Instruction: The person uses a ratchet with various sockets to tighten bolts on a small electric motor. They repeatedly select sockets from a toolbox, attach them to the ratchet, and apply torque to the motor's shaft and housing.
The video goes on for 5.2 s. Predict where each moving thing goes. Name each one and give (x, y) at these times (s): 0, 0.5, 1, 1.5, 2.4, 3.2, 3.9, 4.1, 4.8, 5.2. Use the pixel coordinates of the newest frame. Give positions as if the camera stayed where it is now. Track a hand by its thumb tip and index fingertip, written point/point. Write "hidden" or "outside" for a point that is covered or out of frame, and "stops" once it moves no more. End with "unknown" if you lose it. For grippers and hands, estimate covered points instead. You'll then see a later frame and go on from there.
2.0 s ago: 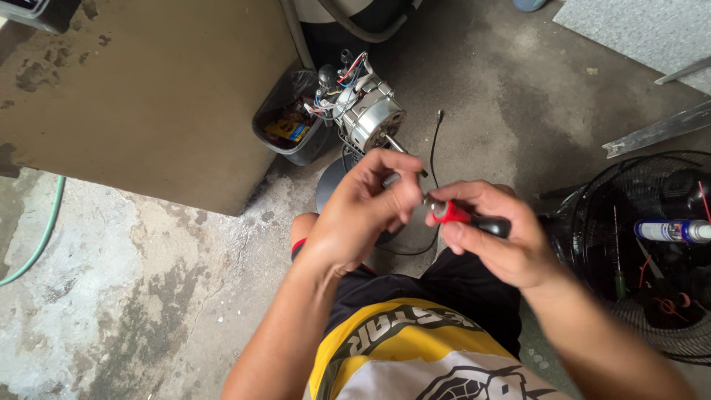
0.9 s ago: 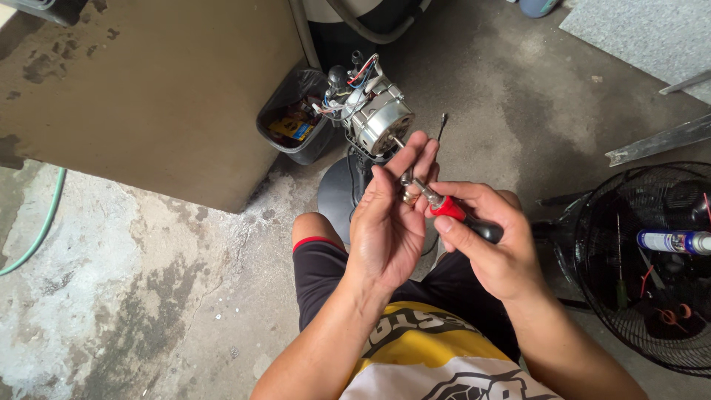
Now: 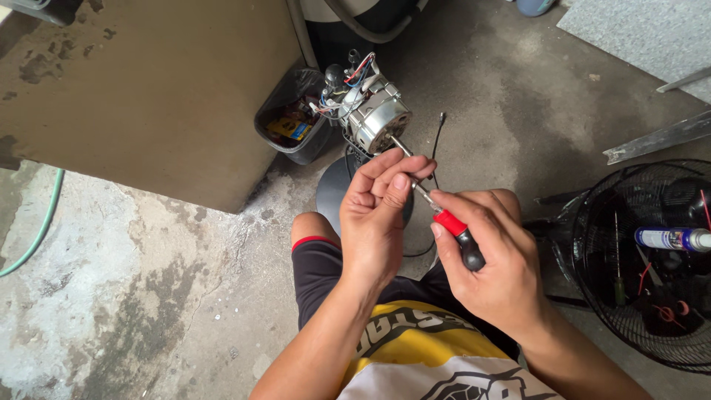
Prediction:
red and black ratchet driver: (453, 228) (450, 239) (450, 238) (454, 232) (451, 228) (388, 185) (396, 163) (391, 161) (394, 158) (377, 162)
small chrome socket: (412, 182) (406, 183) (409, 181) (391, 171) (388, 174) hidden hidden hidden hidden hidden
left hand: (401, 180)/(400, 153) (399, 191)/(406, 169) (401, 191)/(403, 175) (380, 175)/(392, 152) (381, 183)/(377, 170) (152, 75)/(137, 55) outside outside outside outside
right hand: (437, 228)/(438, 194) (432, 232)/(436, 201) (432, 231)/(441, 199) (432, 229)/(440, 198) (430, 226)/(437, 196) (370, 186)/(374, 152) (378, 167)/(387, 136) (373, 167)/(383, 135) (375, 160)/(385, 132) (356, 162)/(365, 131)

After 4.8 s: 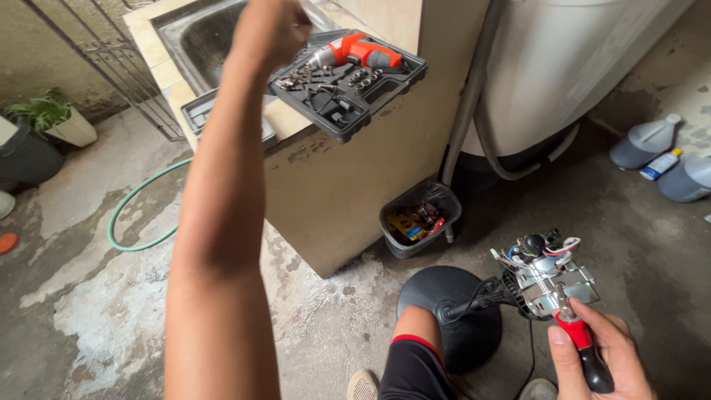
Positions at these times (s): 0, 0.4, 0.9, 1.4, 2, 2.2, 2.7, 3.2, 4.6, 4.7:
red and black ratchet driver: (580, 339) (568, 341) (569, 337) (546, 295) (603, 370) (633, 387) outside outside outside outside
small chrome socket: hidden hidden hidden (496, 257) (577, 354) (604, 382) (609, 395) (532, 311) (618, 357) (616, 355)
left hand: (308, 37)/(311, 30) (311, 63)/(311, 56) (317, 62)/(320, 61) (485, 255)/(483, 245) (548, 351)/(544, 353) (570, 377)/(577, 397) outside/(601, 392) (534, 330)/(558, 336) (618, 374)/(611, 340) (616, 373)/(611, 341)
right hand: (555, 330)/(575, 308) (542, 329)/(561, 304) (544, 331)/(564, 305) (522, 292)/(540, 255) (573, 367)/(568, 340) (606, 390)/(598, 363) outside/(615, 384) outside/(588, 373) outside outside

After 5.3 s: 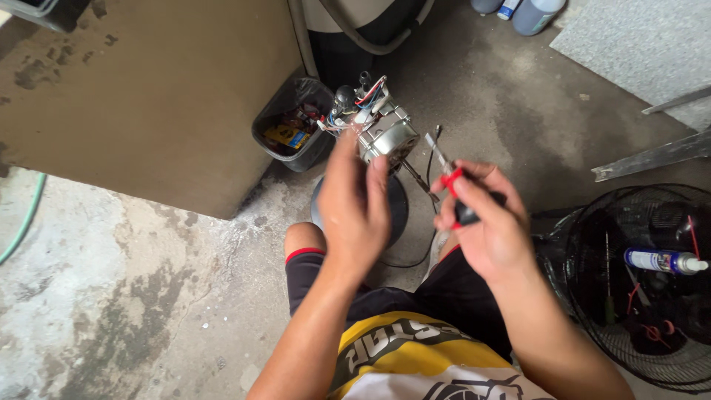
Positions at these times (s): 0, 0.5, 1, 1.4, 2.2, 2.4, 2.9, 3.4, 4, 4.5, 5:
red and black ratchet driver: (457, 189) (451, 167) (457, 165) (453, 160) (456, 165) (457, 167) (456, 162) (453, 163) (455, 152) (468, 180) (462, 232)
silver electric fan motor on stand: (383, 128) (382, 132) (378, 137) (380, 138) (382, 139) (384, 140) (380, 137) (376, 137) (368, 139) (373, 135) (373, 135)
small chrome socket: (431, 141) (410, 124) (415, 124) (415, 124) (414, 127) (418, 128) (418, 123) (412, 122) (410, 122) (432, 138) (403, 213)
left hand: (385, 161)/(353, 120) (389, 164)/(343, 115) (377, 171)/(347, 118) (379, 174)/(353, 123) (351, 64)/(377, 80) (356, 75)/(385, 89) (355, 74)/(382, 96) (356, 75)/(377, 98) (350, 73)/(369, 98) (327, 55)/(327, 47) (399, 223)/(406, 203)
right hand: (466, 183)/(456, 169) (452, 154)/(445, 146) (462, 144)/(448, 146) (452, 157)/(453, 143) (441, 168)/(453, 151) (446, 167)/(457, 152) (466, 147)/(451, 138) (442, 164)/(451, 148) (462, 137)/(452, 129) (455, 182)/(454, 149) (449, 233)/(430, 227)

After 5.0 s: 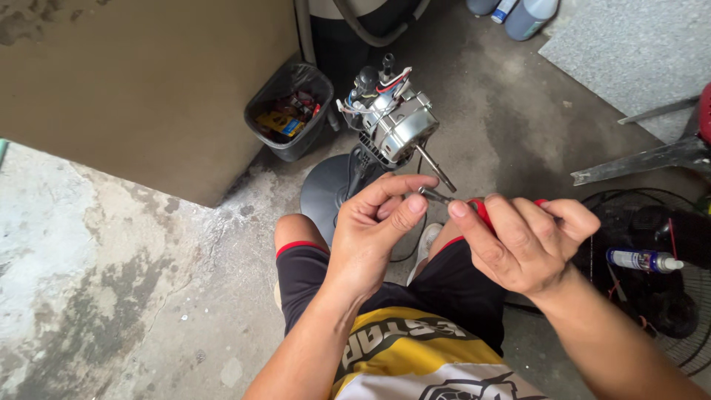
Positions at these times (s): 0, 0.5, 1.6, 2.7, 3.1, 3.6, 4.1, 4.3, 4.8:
red and black ratchet driver: (483, 211) (428, 222) (332, 166) (334, 170) (310, 183) (279, 163) (244, 166) (262, 167) (284, 170)
small chrome socket: (427, 192) (311, 146) hidden hidden hidden hidden hidden hidden hidden
metal socket adapter bit: hidden hidden hidden hidden hidden (95, 93) (182, 135) (189, 140) (233, 151)
left hand: (424, 201)/(429, 183) (299, 138)/(303, 135) outside outside outside/(7, 44) (84, 94)/(72, 62) (181, 138)/(175, 110) (189, 142)/(185, 115) (219, 145)/(229, 120)
right hand: (468, 213)/(454, 205) (414, 214)/(409, 189) (318, 170)/(318, 138) (319, 172)/(319, 145) (296, 188)/(292, 160) (265, 171)/(253, 138) (229, 177)/(212, 142) (245, 181)/(229, 149) (280, 174)/(262, 145)

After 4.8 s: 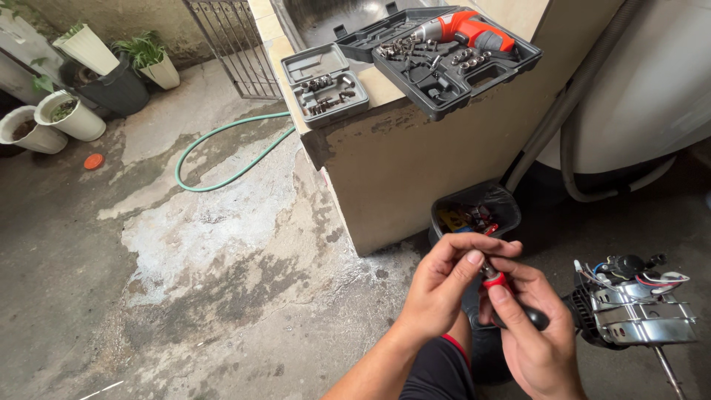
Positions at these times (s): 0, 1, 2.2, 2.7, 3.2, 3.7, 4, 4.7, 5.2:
red and black ratchet driver: (501, 291) (531, 305) outside outside outside outside outside outside outside
metal socket adapter bit: (484, 263) (520, 268) outside outside outside outside (626, 397) (585, 397) (591, 391)
small chrome socket: hidden hidden (628, 362) (653, 383) (664, 384) (644, 385) (606, 355) (566, 372) (596, 385)
left hand: (478, 254)/(494, 240) (351, 57)/(355, 52) (611, 365)/(617, 338) (643, 395)/(631, 360) (641, 383)/(642, 367) (632, 387)/(624, 376) (597, 356)/(595, 342) (559, 359)/(565, 319) (594, 391)/(603, 345)
right hand: (497, 294)/(491, 260) (528, 312)/(527, 272) outside outside outside outside outside outside/(594, 392) outside/(598, 398)

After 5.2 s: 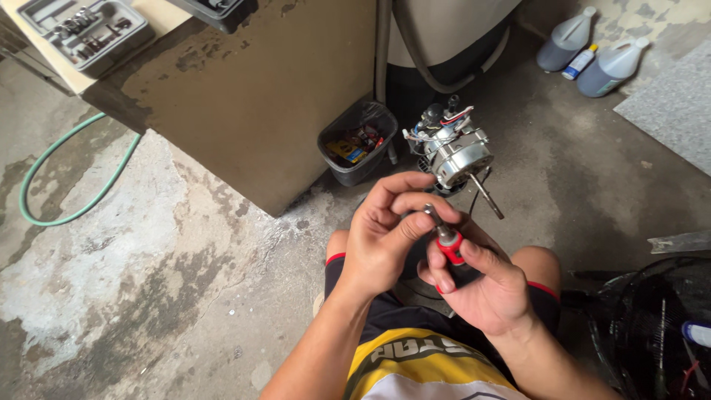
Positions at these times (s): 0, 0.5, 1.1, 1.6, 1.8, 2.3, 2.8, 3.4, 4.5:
red and black ratchet driver: (452, 250) (519, 249) (515, 187) (521, 185) (523, 191) (503, 182) (396, 184) (401, 181) (395, 205)
metal socket adapter bit: (437, 222) (505, 218) (493, 158) (500, 156) (499, 159) (493, 155) (376, 158) (385, 154) (378, 181)
small chrome socket: (430, 211) (499, 207) (484, 147) (491, 146) (491, 150) hidden hidden hidden hidden
left hand: (427, 215)/(428, 179) (482, 223)/(467, 151) (465, 144)/(446, 96) (467, 143)/(450, 97) (470, 146)/(453, 95) (467, 138)/(463, 125) outside (120, 39)/(120, 29) outside
right hand: (473, 246)/(444, 226) (528, 256)/(526, 227) (512, 184)/(516, 173) (521, 181)/(518, 169) (524, 191)/(514, 164) (509, 192)/(499, 159) (402, 193)/(385, 158) (407, 188)/(392, 155) (398, 213)/(383, 182)

